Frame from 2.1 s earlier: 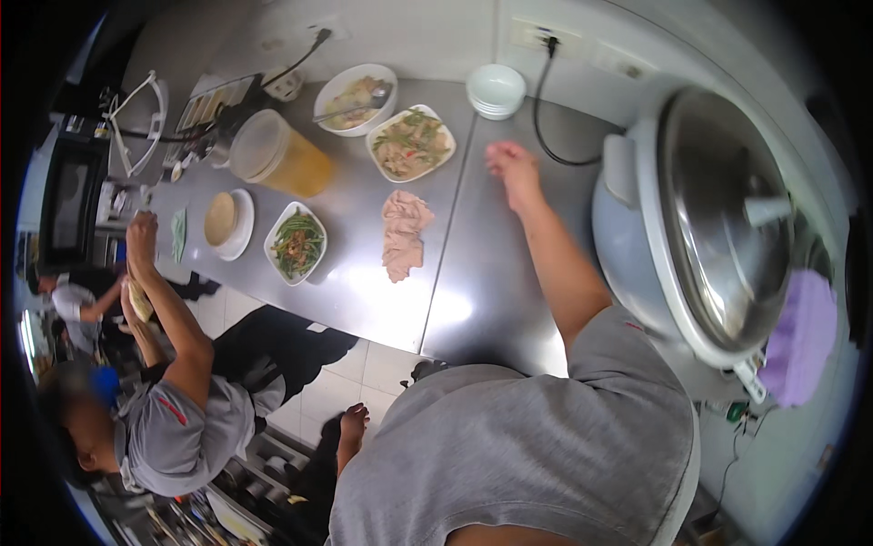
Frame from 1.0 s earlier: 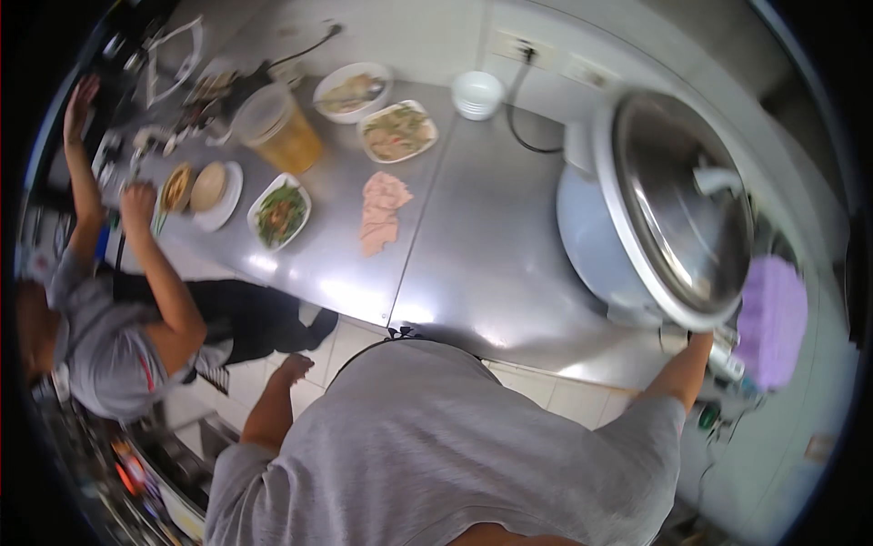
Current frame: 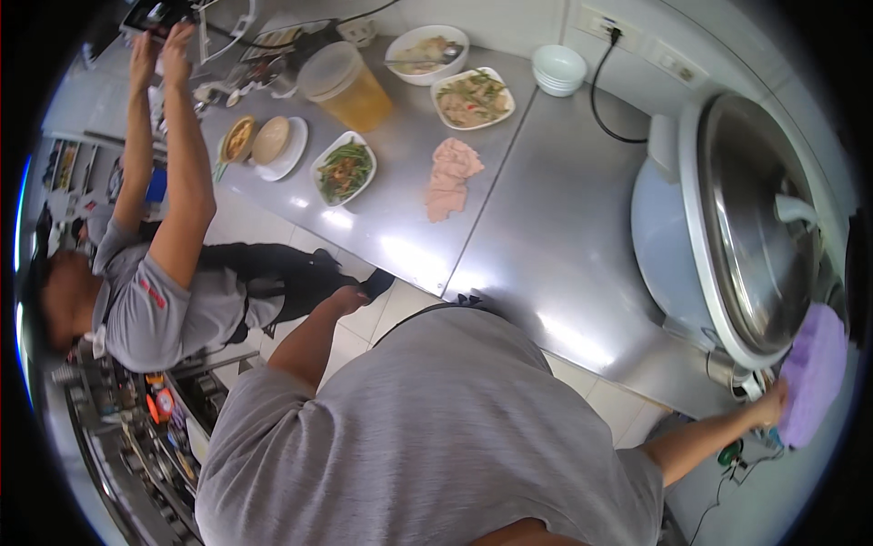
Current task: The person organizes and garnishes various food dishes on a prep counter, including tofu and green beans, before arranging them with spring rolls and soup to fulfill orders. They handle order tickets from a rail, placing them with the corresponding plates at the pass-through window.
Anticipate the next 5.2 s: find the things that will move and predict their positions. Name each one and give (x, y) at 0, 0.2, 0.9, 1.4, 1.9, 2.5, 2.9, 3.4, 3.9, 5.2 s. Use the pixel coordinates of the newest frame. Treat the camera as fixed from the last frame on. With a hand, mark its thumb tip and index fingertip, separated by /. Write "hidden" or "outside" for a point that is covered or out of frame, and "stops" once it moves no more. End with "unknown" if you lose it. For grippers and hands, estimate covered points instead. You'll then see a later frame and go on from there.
pink cloth: (450, 177) (450, 177) (468, 177) (400, 126) (462, 152) (242, 184) (333, 190) hidden hidden hidden
green cloth: (221, 168) (221, 168) (221, 168) (221, 168) (228, 134) (218, 158) (328, 160) (310, 162) (314, 167) (287, 148)
clay pot of tofu: (239, 139) (239, 139) (239, 139) (239, 139) (239, 139) (239, 139) (239, 139) (218, 121) (259, 126) (263, 131)
clay pot lid: (271, 139) (271, 139) (271, 139) (271, 139) (271, 139) (271, 139) (271, 139) (271, 139) (271, 139) (311, 97)
left hand: (374, 291)/(369, 295) (372, 299)/(367, 299) (314, 352)/(316, 350) (260, 236)/(263, 230) (240, 160)/(235, 143) (218, 166)/(231, 149) (288, 165)/(303, 166) (267, 132)/(275, 112) (244, 111)/(247, 98) (246, 137)/(249, 133)
right hand: (780, 406)/(781, 409) (776, 461)/(786, 444) (472, 155)/(484, 143) (396, 121)/(405, 123) (477, 136)/(487, 130) (251, 162)/(263, 150) (342, 160)/(355, 158) (329, 156)/(342, 155) (332, 168)/(341, 157) (343, 116)/(347, 117)

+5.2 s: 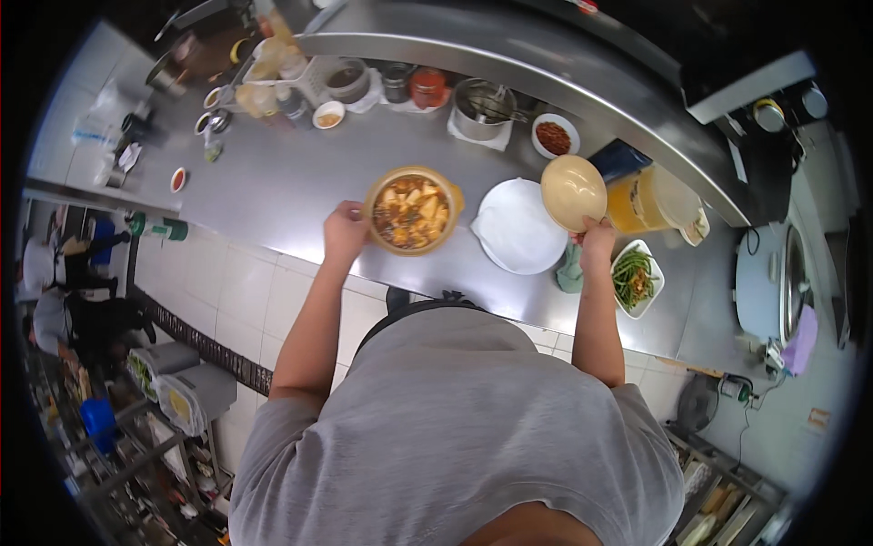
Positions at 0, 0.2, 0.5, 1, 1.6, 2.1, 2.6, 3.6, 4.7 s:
pink cloth: hidden hidden (603, 262) (579, 266) (622, 290) stops
green cloth: (569, 269) (569, 269) (569, 269) (560, 268) (622, 328) (618, 264) (638, 306) (595, 265) (595, 265)
clay pot of tofu: (411, 210) (396, 214) (376, 217) (380, 216) (380, 216) (380, 216) (380, 216) (380, 216) (362, 216)
clay pot lid: (573, 192) (590, 206) (571, 198) (567, 190) stops
white plate with napkin: (521, 225) (521, 225) (521, 225) (510, 228) (510, 226) (510, 226) (510, 226) (500, 220) (433, 167)
white dish of green beans: (636, 278) (636, 278) (636, 278) (636, 278) (626, 279) (592, 298) (593, 300) (279, 189) (262, 164)
left hand: (366, 218)/(362, 210) (349, 216)/(346, 207) (332, 211)/(328, 200) (491, 259)/(503, 240) (594, 264)/(597, 255) (581, 257)/(579, 253) (577, 261)/(577, 257) (248, 209)/(251, 206) (339, 223)/(343, 208)
right hand: (581, 215)/(580, 215) (602, 226)/(601, 226) (579, 220)/(575, 217) (550, 284)/(560, 271) (631, 311)/(625, 314) (614, 264)/(616, 255) (631, 292)/(633, 282) (531, 249)/(546, 237) (514, 98)/(519, 85)

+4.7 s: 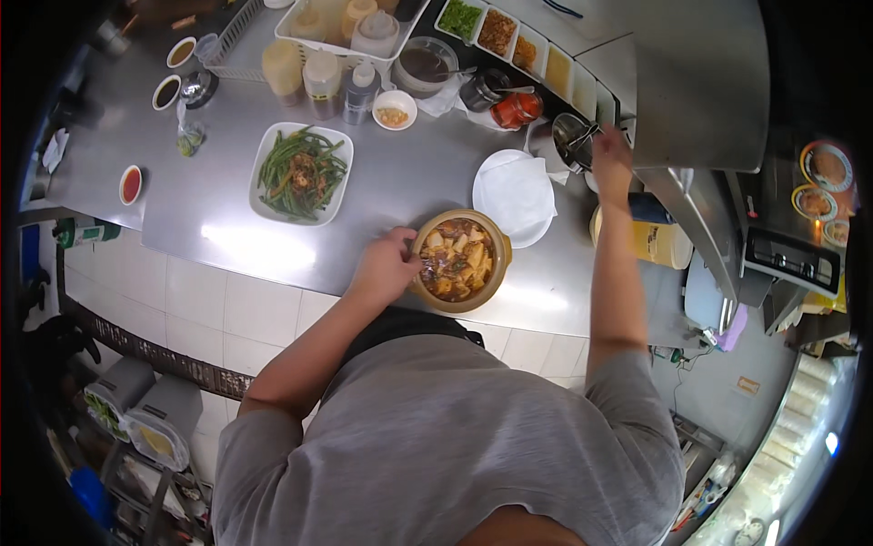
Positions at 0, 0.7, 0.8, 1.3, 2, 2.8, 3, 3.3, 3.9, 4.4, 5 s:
clay pot of tofu: (457, 259) (435, 259) (435, 259) (435, 259) (437, 244) (514, 193) (450, 207) stops
white plate with napkin: (514, 198) (514, 198) (514, 198) (514, 198) (514, 198) (514, 198) (509, 210) (474, 212) (438, 213) stops
metal spoon: hidden hidden hidden hidden hidden hidden hidden hidden (491, 36) (488, 213) hidden
left hand: (412, 257)/(410, 237) (354, 278)/(349, 262) (350, 285)/(343, 270) (373, 298)/(361, 282) (387, 267)/(381, 256) (459, 183)/(453, 182) (476, 202)/(467, 204) (435, 210)/(429, 205) (280, 201)/(291, 181) (305, 209)/(319, 190) (243, 242)/(253, 218)
right hand: (593, 145)/(599, 132) (573, 88)/(572, 79) (583, 86)/(582, 78) (460, 244)/(452, 235) (493, 217)/(481, 211) (564, 197)/(560, 189) (535, 146)/(532, 140) (471, 36)/(486, 47) (498, 49)/(502, 56) (507, 248)/(512, 252) (506, 44)/(511, 55)

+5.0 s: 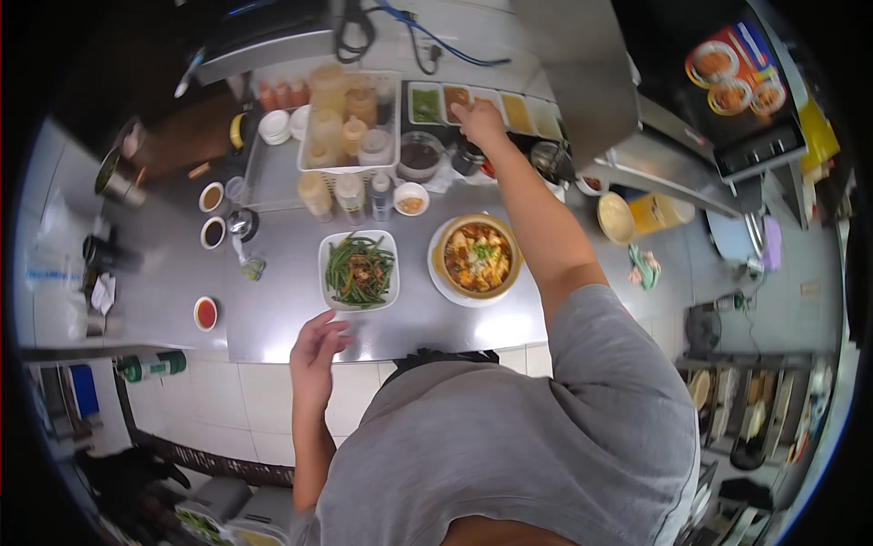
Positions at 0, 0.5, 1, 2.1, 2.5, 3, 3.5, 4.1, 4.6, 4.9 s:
pink cloth: (642, 269) (642, 269) (642, 269) (559, 239) (625, 312) (539, 221) (542, 245) (545, 280) (543, 282) (537, 290)
green cloth: (645, 268) (645, 268) (645, 268) (562, 263) (636, 319) (562, 218) (562, 241) (562, 272) (558, 281) (550, 285)
clay pot lid: (615, 217) (618, 221) (570, 278) (484, 253) (481, 251) (481, 248) (482, 247) (483, 259) (476, 271) (476, 271)
left hand: (335, 333)/(335, 314) (417, 302)/(418, 280) (550, 272)/(564, 286) (489, 238)/(469, 220) (490, 242)/(475, 223) (492, 247)/(475, 227) (493, 255)/(478, 234) (463, 273)/(451, 228) (321, 330)/(320, 302) (307, 334)/(304, 305)
right hand: (460, 112)/(468, 118) (606, 238)/(613, 215) (575, 307)/(574, 290) (555, 249)/(553, 241) (638, 301)/(636, 300) (530, 235)/(531, 215) (645, 322)/(645, 322) (536, 275)/(540, 262) (537, 269)/(550, 260) (511, 271)/(518, 269)

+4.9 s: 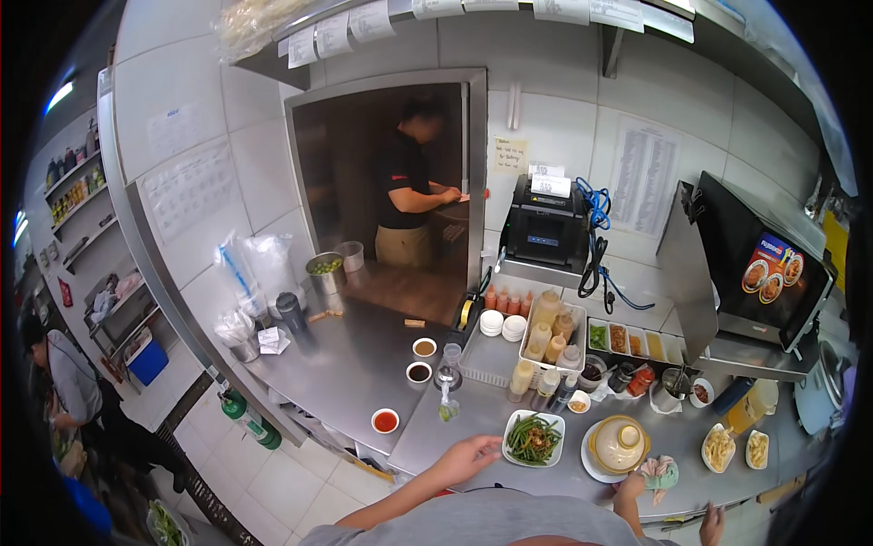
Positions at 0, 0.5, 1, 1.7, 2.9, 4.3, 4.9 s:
left hand: (500, 457)/(504, 439) (485, 457)/(490, 442) (492, 457)/(498, 443) (489, 467)/(481, 470) (488, 467)/(480, 471) (507, 532)/(511, 527) (370, 371)/(369, 360)
right hand: (634, 470)/(640, 470) (621, 477)/(626, 475) (619, 492)/(620, 494) (623, 491)/(620, 492) (627, 490)/(625, 493) outside outside

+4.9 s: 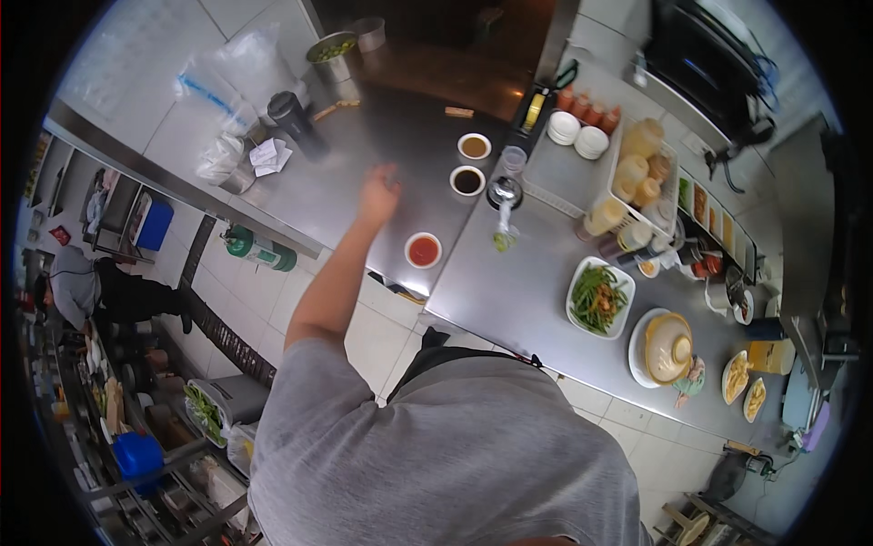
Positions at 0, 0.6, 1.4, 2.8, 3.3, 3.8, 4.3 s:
pair of wooden clothespins: (337, 108) (347, 103) hidden (555, 232) stops
left hand: (393, 183)/(390, 167) (357, 107)/(347, 100) (501, 180)/(499, 176) (535, 391)/(546, 379) (537, 394)/(545, 384) (535, 391)/(543, 382) (534, 385)/(542, 377)
right hand: (557, 430)/(561, 430) (549, 436)/(546, 442) (481, 471)/(480, 473) (606, 418)/(611, 408) (586, 413)/(593, 394) (588, 421)/(592, 406) (584, 421)/(586, 414)

